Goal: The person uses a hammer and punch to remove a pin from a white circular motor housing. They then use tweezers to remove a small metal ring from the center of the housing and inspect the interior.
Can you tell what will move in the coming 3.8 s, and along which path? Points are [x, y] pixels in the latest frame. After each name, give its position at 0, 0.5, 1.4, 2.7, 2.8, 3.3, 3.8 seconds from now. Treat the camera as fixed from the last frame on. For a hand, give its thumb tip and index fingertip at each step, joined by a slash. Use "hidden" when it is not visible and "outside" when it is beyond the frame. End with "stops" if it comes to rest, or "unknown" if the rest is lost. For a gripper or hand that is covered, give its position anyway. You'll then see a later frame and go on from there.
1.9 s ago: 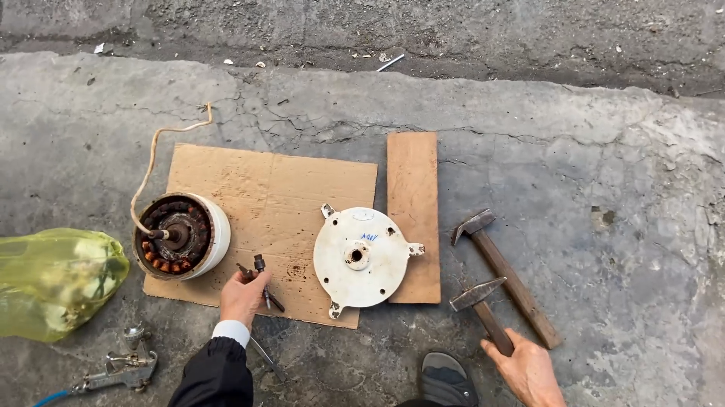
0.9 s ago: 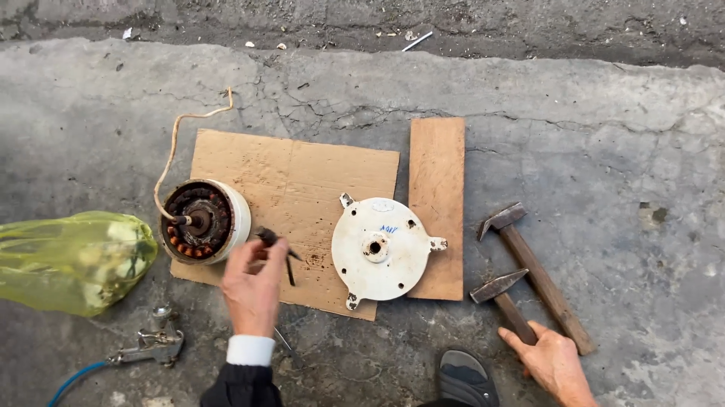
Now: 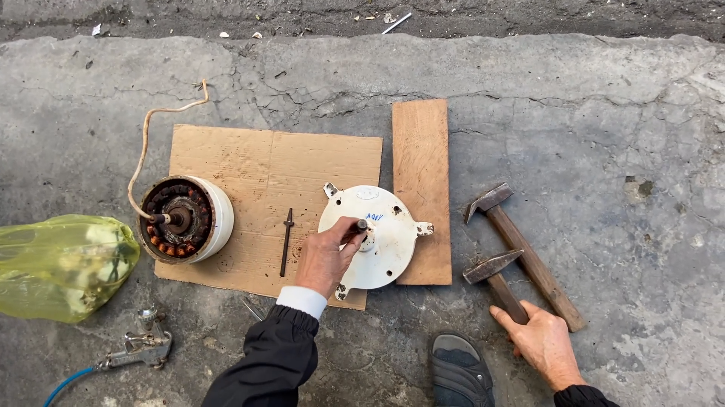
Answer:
small wooden-handled hammer with tapered head: [504, 292] [503, 291] [410, 255] [425, 251] [430, 251] [426, 251] [406, 235]
steel punch with thick dark head: [360, 230] [366, 225] [370, 230] [372, 235] [368, 226] [375, 238] [383, 254]
left hand: [361, 237]/[359, 224] [362, 232]/[362, 219] [367, 235]/[366, 225] [357, 239]/[364, 234] [361, 235]/[362, 225] [393, 285]/[401, 261] [382, 255]/[391, 248]
right hand: [493, 307]/[505, 324] [487, 309]/[509, 335] [410, 280]/[415, 265] [418, 278]/[425, 262] [422, 277]/[429, 263] [403, 278]/[416, 280] [409, 269]/[412, 271]

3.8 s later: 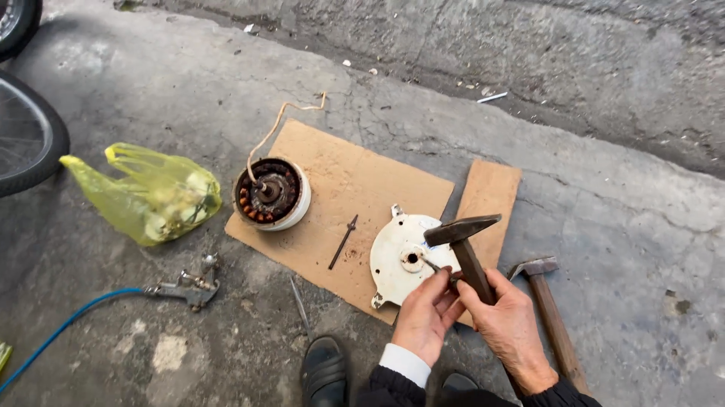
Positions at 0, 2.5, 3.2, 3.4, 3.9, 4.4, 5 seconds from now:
small wooden-handled hammer with tapered head: [468, 259] [494, 335] [505, 339] [500, 337] [498, 339] [465, 292] [453, 282]
steel punch with thick dark head: [439, 270] [435, 289] [412, 276] [398, 241] [418, 245] [420, 254] [418, 256]
left hand: [440, 269]/[446, 268] [416, 273]/[422, 276] [415, 285]/[410, 281] [401, 250]/[397, 239] [413, 252]/[421, 240] [419, 259]/[422, 254] [418, 262]/[418, 255]
right hand: [462, 287]/[463, 290] [470, 349]/[471, 349] [484, 353]/[484, 354] [480, 352]/[480, 358] [480, 353]/[480, 356] [450, 312]/[459, 304] [439, 302]/[448, 291]

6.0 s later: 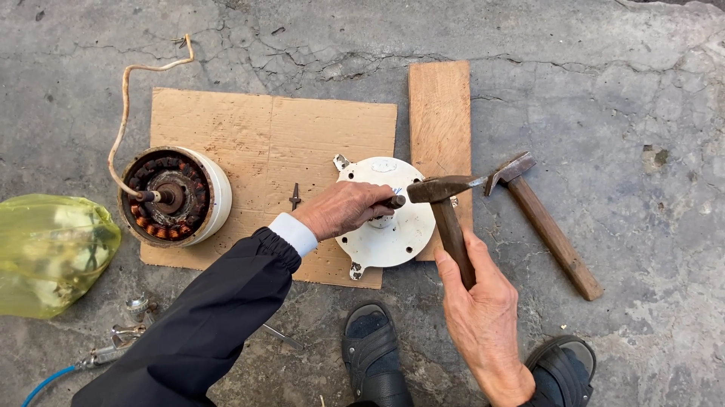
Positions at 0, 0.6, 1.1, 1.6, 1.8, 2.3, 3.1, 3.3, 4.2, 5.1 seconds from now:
small wooden-handled hammer with tapered head: [447, 222] [466, 218] [446, 223] [443, 219] [465, 215] [470, 221] [473, 228] [464, 220] [361, 177] [316, 166]
steel punch with thick dark head: [391, 203] [396, 207] [393, 208] [394, 205] [391, 209] [348, 186] [358, 214] [357, 208] [363, 201] [355, 199]
left hand: [390, 212]/[387, 204] [393, 214]/[394, 206] [389, 214]/[390, 205] [389, 216]/[390, 208] [388, 215]/[388, 207] [360, 196]/[362, 187] [366, 219]/[362, 210] [369, 215]/[363, 209] [368, 206]/[362, 206] [362, 203]/[357, 209]
right hand: [442, 257]/[453, 232] [447, 253]/[464, 227] [441, 255]/[454, 229] [438, 255]/[449, 234] [447, 253]/[461, 229] [459, 257]/[475, 231] [468, 254]/[479, 235] [461, 250]/[473, 233] [380, 207]/[380, 178] [340, 189]/[334, 157]

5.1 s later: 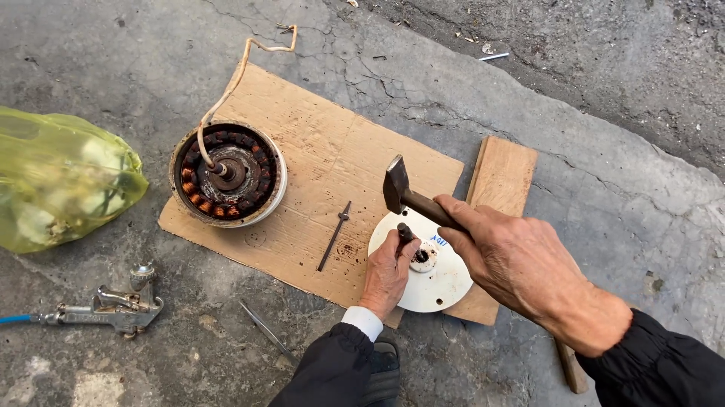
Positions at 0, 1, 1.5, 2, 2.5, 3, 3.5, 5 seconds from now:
small wooden-handled hammer with tapered head: [424, 206] [501, 264] [469, 357] [438, 374] [461, 349] [457, 348] [463, 353] [539, 317]
steel punch with thick dark head: [409, 237] [423, 256] [423, 277] [426, 282] [426, 282] [429, 281] [429, 284] [376, 290]
left hand: [417, 244]/[406, 247] [425, 261]/[425, 252] [409, 280]/[433, 264] [411, 277]/[436, 267] [413, 273]/[437, 268] [414, 274]/[438, 267] [424, 278]/[438, 268] [371, 274]/[371, 273]
right hand: [446, 237]/[442, 204] [501, 305]/[511, 280] [459, 367]/[464, 369] [449, 388]/[439, 365] [469, 358]/[471, 345] [470, 360]/[467, 339] [474, 352]/[470, 343] [479, 243]/[483, 237]

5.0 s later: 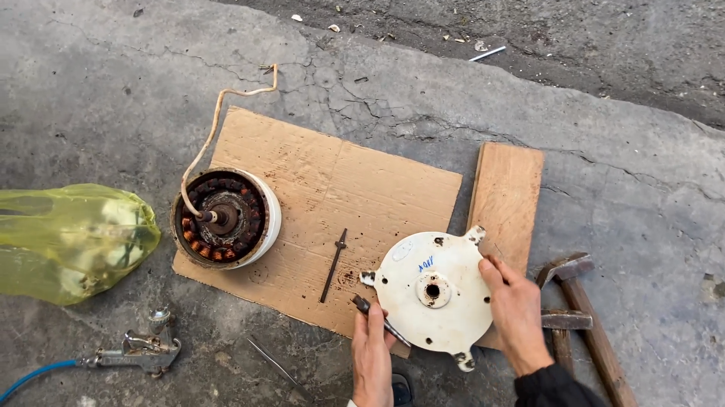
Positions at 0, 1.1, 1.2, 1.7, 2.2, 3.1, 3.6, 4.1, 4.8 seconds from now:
small wooden-handled hammer with tapered head: [562, 344] [562, 344] [562, 344] [554, 347] [566, 365] [525, 324] [506, 317] [536, 313] [510, 292]
steel punch with thick dark head: [379, 320] [369, 292] [373, 292] [425, 271] [444, 264] [451, 269] [449, 272] [450, 275] [449, 266]
white circular motor cover with three tabs: [435, 292] [437, 275] stops
left hand: [370, 305]/[376, 300] [368, 283]/[352, 282] [372, 282]/[370, 281] [433, 277]/[432, 267] [450, 275]/[448, 265] [451, 279]/[447, 271] [452, 279]/[445, 272] [451, 281]/[445, 274] [454, 275]/[443, 272]
right hand: [481, 265]/[490, 255] [493, 280]/[494, 258] [499, 286]/[501, 264] [545, 376]/[570, 363] [540, 375]/[550, 367] [507, 352]/[518, 324] [498, 346]/[509, 323] [520, 346]/[525, 325] [504, 323]/[499, 318]

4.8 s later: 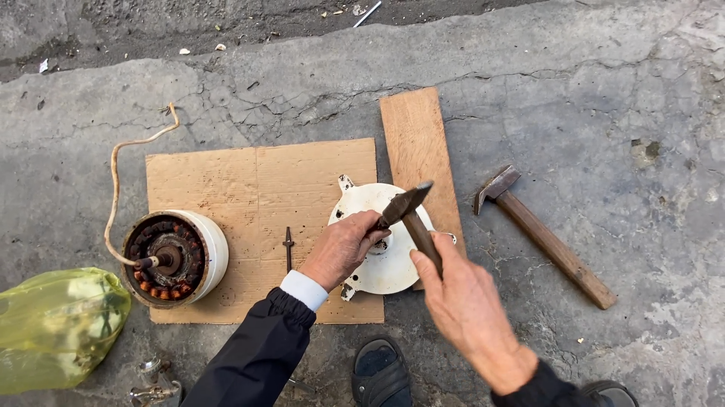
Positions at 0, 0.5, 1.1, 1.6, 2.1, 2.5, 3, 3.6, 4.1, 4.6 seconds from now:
small wooden-handled hammer with tapered head: [418, 230] [434, 201] [435, 247] [428, 248] [454, 247] [424, 252] [421, 258] [507, 285] [485, 270] [486, 279]
steel punch with thick dark head: [379, 226] [382, 224] [389, 233] [386, 236] [394, 231] [384, 237] [384, 236] [340, 231] [314, 301] [310, 307]
left hand: [387, 232]/[376, 234] [387, 234]/[375, 233] [388, 242]/[387, 235] [388, 241]/[382, 234] [389, 241]/[387, 232] [387, 242]/[384, 234] [384, 245]/[379, 238] [348, 242]/[354, 235] [308, 295]/[315, 294] [302, 300]/[310, 300]
right hand: [418, 259]/[420, 256] [424, 240]/[435, 228] [426, 276]/[434, 256] [424, 278]/[429, 267] [431, 276]/[435, 265] [424, 278]/[433, 273] [419, 285]/[429, 283] [496, 300]/[513, 282] [463, 257]/[464, 249] [455, 244]/[446, 242]

